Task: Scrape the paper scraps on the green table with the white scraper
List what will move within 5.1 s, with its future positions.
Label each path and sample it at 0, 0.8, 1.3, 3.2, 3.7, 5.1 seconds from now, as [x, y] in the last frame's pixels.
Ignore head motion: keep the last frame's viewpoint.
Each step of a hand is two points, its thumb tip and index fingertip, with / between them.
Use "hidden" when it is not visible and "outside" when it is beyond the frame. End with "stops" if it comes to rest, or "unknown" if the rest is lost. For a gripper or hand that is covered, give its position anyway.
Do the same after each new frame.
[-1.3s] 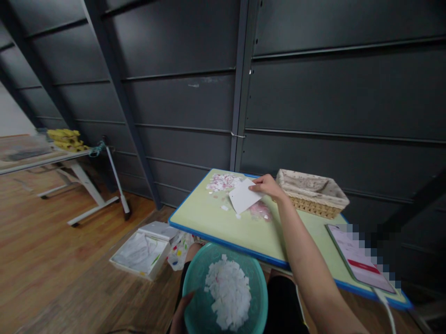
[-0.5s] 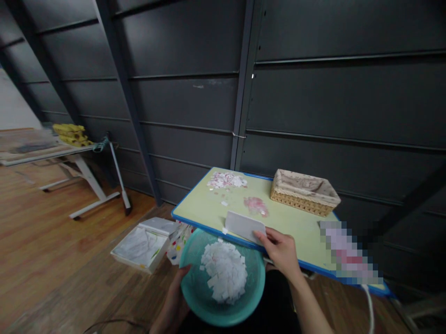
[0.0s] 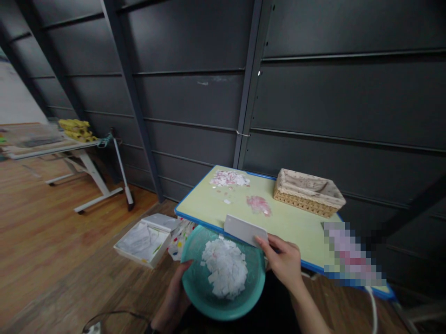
white scraper: [245, 231] [243, 203] [256, 214] [237, 216] [247, 227] [245, 235]
small white paper scrap: [227, 201] [229, 208] [234, 221] [224, 218] hidden hidden
right hand: [259, 239]/[255, 239] [254, 206]/[251, 206] [265, 217]/[265, 216] [251, 224]/[247, 221] [262, 235]/[258, 237] [260, 246]/[256, 245]

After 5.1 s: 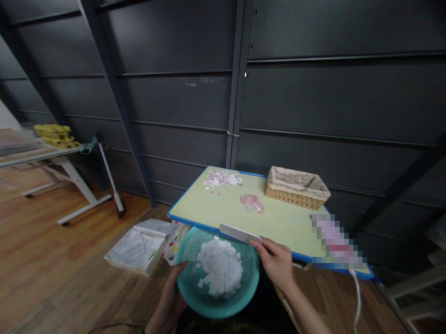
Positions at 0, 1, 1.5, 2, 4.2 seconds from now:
white scraper: [240, 234] [232, 183] [231, 186] [226, 198] [231, 186]
right hand: [254, 243]/[251, 242] [240, 182]/[239, 184] [239, 185]/[239, 185] [233, 195]/[237, 195] [239, 187]/[245, 184]

